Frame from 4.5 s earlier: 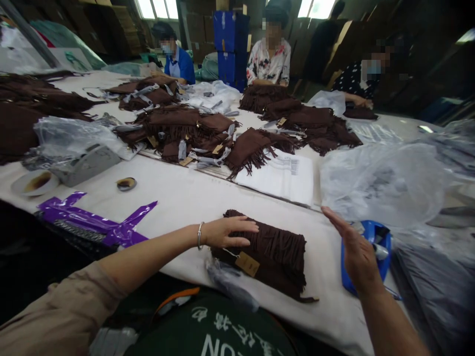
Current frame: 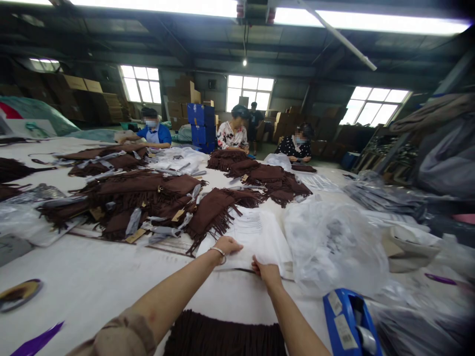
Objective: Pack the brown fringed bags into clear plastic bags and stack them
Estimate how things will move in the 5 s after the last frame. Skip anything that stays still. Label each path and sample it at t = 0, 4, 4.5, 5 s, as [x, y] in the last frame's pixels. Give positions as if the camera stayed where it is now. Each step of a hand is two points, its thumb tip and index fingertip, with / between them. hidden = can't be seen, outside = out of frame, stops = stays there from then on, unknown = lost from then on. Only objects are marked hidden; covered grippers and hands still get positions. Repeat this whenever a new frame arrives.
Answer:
brown fringed fabric bag with tag: [225, 337] [225, 337] outside outside
clear plastic bag: [252, 240] outside outside outside
left hand: [244, 245]/[237, 250] outside outside outside

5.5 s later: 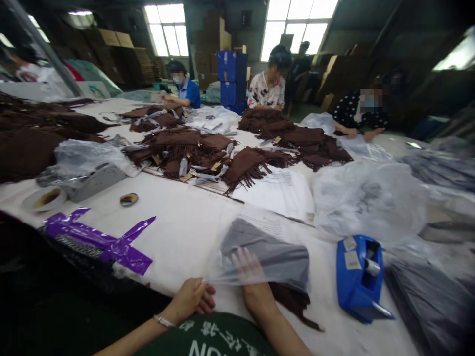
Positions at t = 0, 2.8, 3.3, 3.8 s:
brown fringed fabric bag with tag: [265, 262] hidden hidden [261, 246]
clear plastic bag: [260, 252] [263, 245] [261, 257] [259, 267]
right hand: [244, 281]/[232, 260] [332, 271]/[335, 258] [312, 291]/[313, 270] [258, 326]/[250, 307]

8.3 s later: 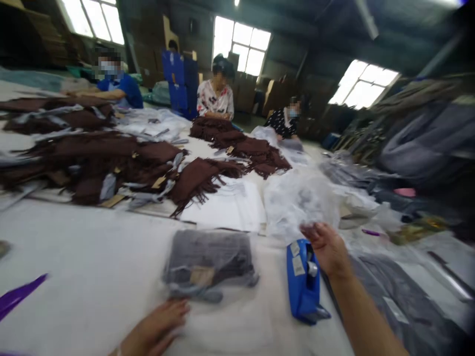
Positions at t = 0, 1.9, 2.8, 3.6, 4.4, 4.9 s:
brown fringed fabric bag with tag: [210, 263] [208, 278] [217, 275] [217, 275] [211, 296] [216, 259]
clear plastic bag: hidden [207, 305] [214, 294] [218, 300] [210, 297] [215, 260]
right hand: [315, 228]/[313, 227] [204, 292]/[212, 263] [232, 323]/[232, 298] [285, 351]/[264, 333] unknown

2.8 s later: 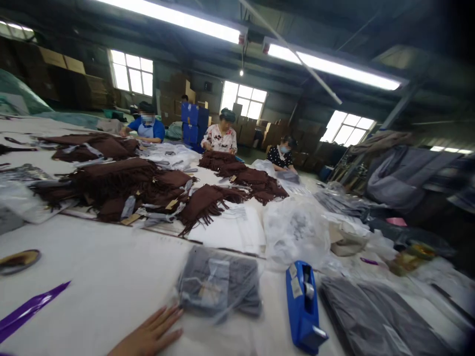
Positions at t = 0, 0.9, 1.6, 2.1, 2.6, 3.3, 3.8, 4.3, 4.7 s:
brown fringed fabric bag with tag: [221, 282] [221, 282] [218, 298] [222, 268] [217, 304] [216, 332] [219, 323] [216, 314] [217, 318]
clear plastic bag: [219, 302] [223, 306] [215, 304] [220, 270] [214, 314] [216, 339] [215, 331] [213, 320] [214, 325]
left hand: [156, 342]/[184, 331] [134, 346]/[178, 328] [169, 309]/[177, 311] unknown
right hand: [236, 321]/[236, 299] outside/[264, 346] unknown

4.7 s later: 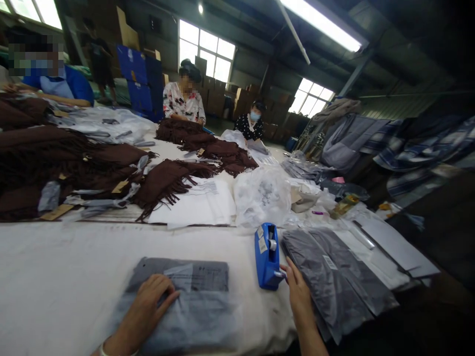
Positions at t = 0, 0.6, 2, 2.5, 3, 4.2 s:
brown fringed fabric bag with tag: [180, 302] [177, 309] hidden hidden [166, 287] [175, 286]
clear plastic bag: [180, 307] [179, 315] hidden hidden [169, 290] [177, 287]
piece of clear tape: [281, 274] [280, 299] hidden hidden hidden hidden
right hand: [291, 272]/[289, 263] [277, 294]/[292, 278] unknown

